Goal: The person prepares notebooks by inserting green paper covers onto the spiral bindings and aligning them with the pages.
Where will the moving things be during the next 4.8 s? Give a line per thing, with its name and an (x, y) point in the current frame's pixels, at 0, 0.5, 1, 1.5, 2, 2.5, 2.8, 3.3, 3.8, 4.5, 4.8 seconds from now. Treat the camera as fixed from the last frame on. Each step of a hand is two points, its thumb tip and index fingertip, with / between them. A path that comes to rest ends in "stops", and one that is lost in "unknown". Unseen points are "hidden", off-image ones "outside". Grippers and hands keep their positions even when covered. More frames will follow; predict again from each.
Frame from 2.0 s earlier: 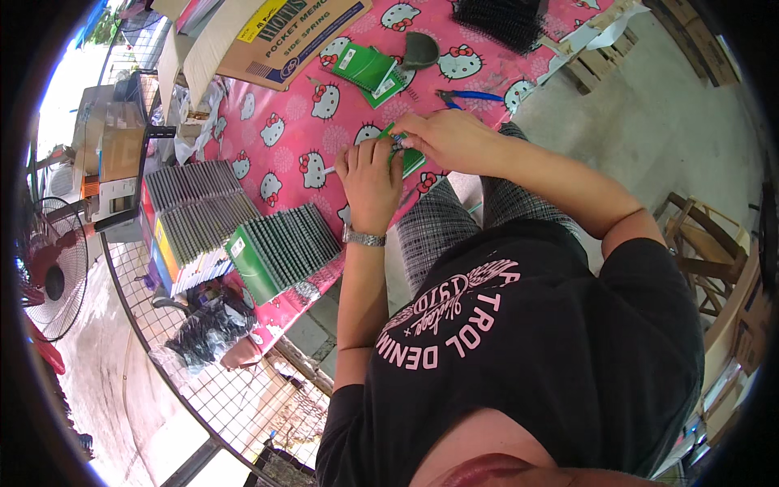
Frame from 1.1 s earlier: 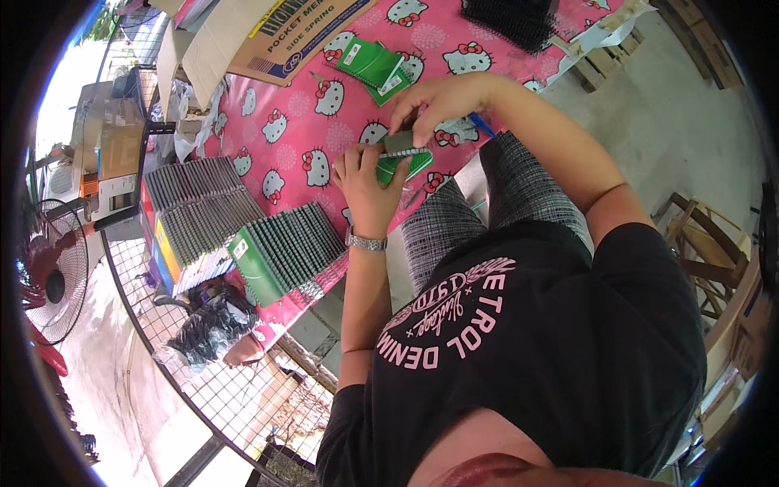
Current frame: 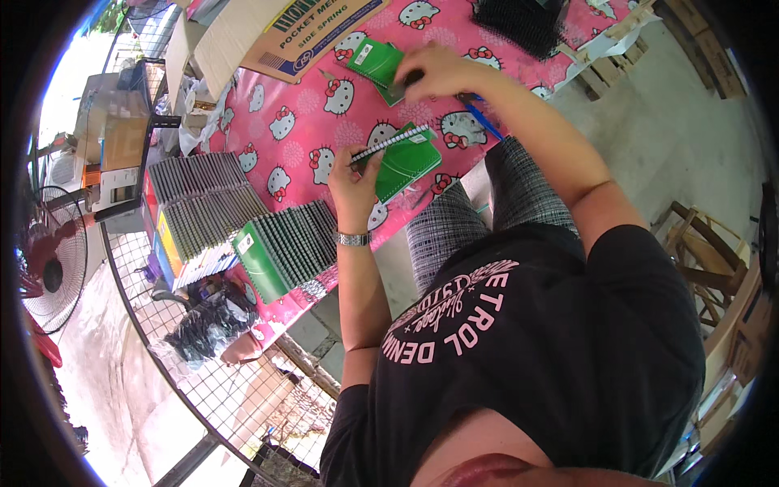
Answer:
dark grey-green rubber pad: (408, 83) (466, 49) (466, 49) (466, 49) (466, 49) (466, 49) (466, 49) (466, 49) (466, 49) (466, 49) (434, 67)
blue-handled cutting pliers: (477, 113) (482, 121) (397, 184) (395, 184) (504, 111) (513, 121) stops
green pocket notebook: (396, 146) (389, 131) (391, 129) (396, 131) (389, 61) (379, 64) stops
green pocket notebook: (407, 168) (407, 168) (407, 168) (407, 168) (407, 168) (407, 168) (407, 152) (416, 156) stops
black spiral coil: hidden hidden hidden hidden hidden hidden (483, 22) (427, 128) (421, 133) (428, 142) (445, 149)
left hand: (377, 154)/(363, 150) (361, 150)/(354, 146) (361, 154)/(359, 151) (366, 164)/(360, 153) (356, 44)/(344, 31) (394, 87)/(381, 70) (421, 174)/(415, 156) (394, 155)/(389, 142) (395, 150)/(389, 140) (405, 157)/(398, 142) (402, 161)/(386, 150)
right hand: (415, 97)/(405, 79) (475, 130)/(473, 97) (409, 196)/(386, 160) (401, 196)/(384, 166) (479, 128)/(476, 99) (510, 24)/(506, 14) (488, 36)/(478, 22) (425, 130)/(408, 121) (428, 136)/(414, 134) (416, 125)/(411, 109) (441, 84)/(428, 64)

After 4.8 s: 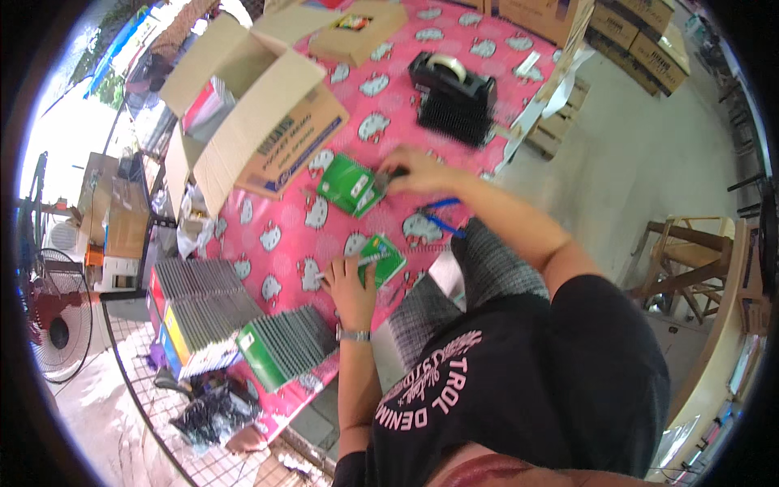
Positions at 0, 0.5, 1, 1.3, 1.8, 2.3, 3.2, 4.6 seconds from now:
dark grey-green rubber pad: (387, 180) (392, 244) (381, 248) (367, 244) (373, 249) (370, 260) (412, 186) (412, 186)
blue-handled cutting pliers: (438, 213) (438, 213) (438, 213) (438, 213) (438, 213) (438, 218) (437, 224) (369, 276)
green pocket notebook: (379, 261) (387, 265) (383, 262) (385, 264) (385, 258) (385, 264) (373, 246) (372, 234)
black spiral coil: (408, 250) (412, 253) (393, 253) (377, 247) (388, 251) (388, 259) (363, 238) (364, 228)
left hand: (374, 266)/(359, 258) (396, 264)/(373, 252) (387, 262)/(367, 253) (374, 261)/(357, 255) (370, 265)/(362, 258) (375, 270)/(361, 261) (346, 262)/(345, 258) (355, 263)/(349, 253)
right hand: (396, 193)/(384, 177) (401, 250)/(381, 245) (395, 250)/(374, 246) (381, 245)/(359, 244) (379, 244)/(363, 244) (378, 256)/(359, 252) (437, 232)/(432, 202) (395, 272)/(371, 263)

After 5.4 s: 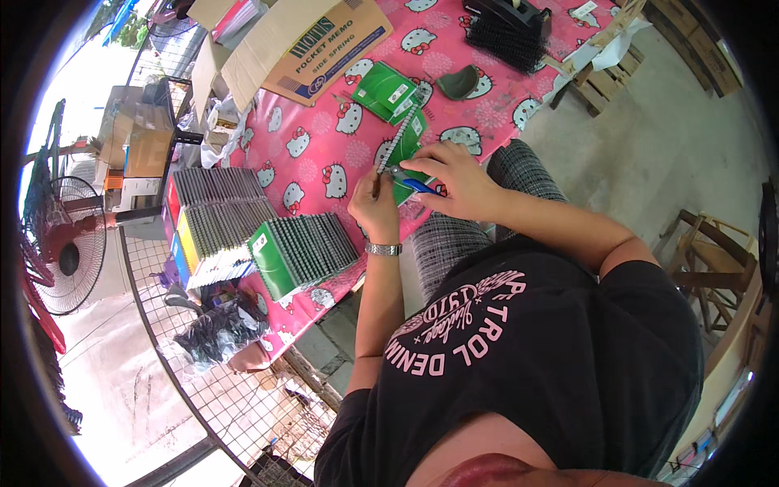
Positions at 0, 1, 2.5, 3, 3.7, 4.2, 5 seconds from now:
blue-handled cutting pliers: (409, 181) (457, 132) (485, 119) stops
green pocket notebook: (404, 141) (366, 97) (386, 88) stops
green pocket notebook: (405, 191) (405, 191) (422, 163) (413, 174) (423, 161) stops
left hand: (384, 177)/(376, 165) (357, 120)/(354, 119) (393, 183)/(390, 158) (380, 174)/(378, 153) (396, 179)/(397, 162) (404, 174)/(398, 164) (401, 172)/(397, 161)
right hand: (425, 196)/(406, 167) (455, 127)/(451, 109) (435, 188)/(424, 171) (406, 167)/(403, 156) (423, 171)/(413, 153) (423, 162)/(408, 155) (419, 166)/(408, 154)

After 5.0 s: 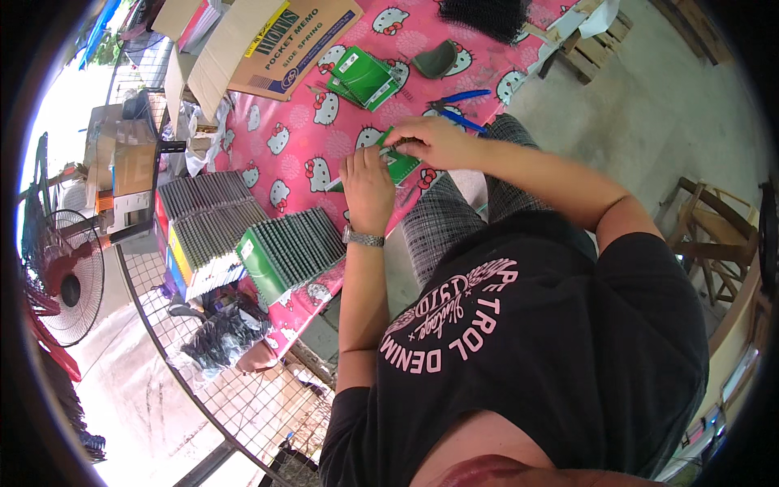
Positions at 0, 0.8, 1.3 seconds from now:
dark grey-green rubber pad: (436, 60) (432, 62) (401, 140)
black spiral coil: (408, 145) (417, 156) (426, 155)
right hand: (400, 153)/(387, 142) (422, 72)/(427, 49) (421, 144)/(391, 143)

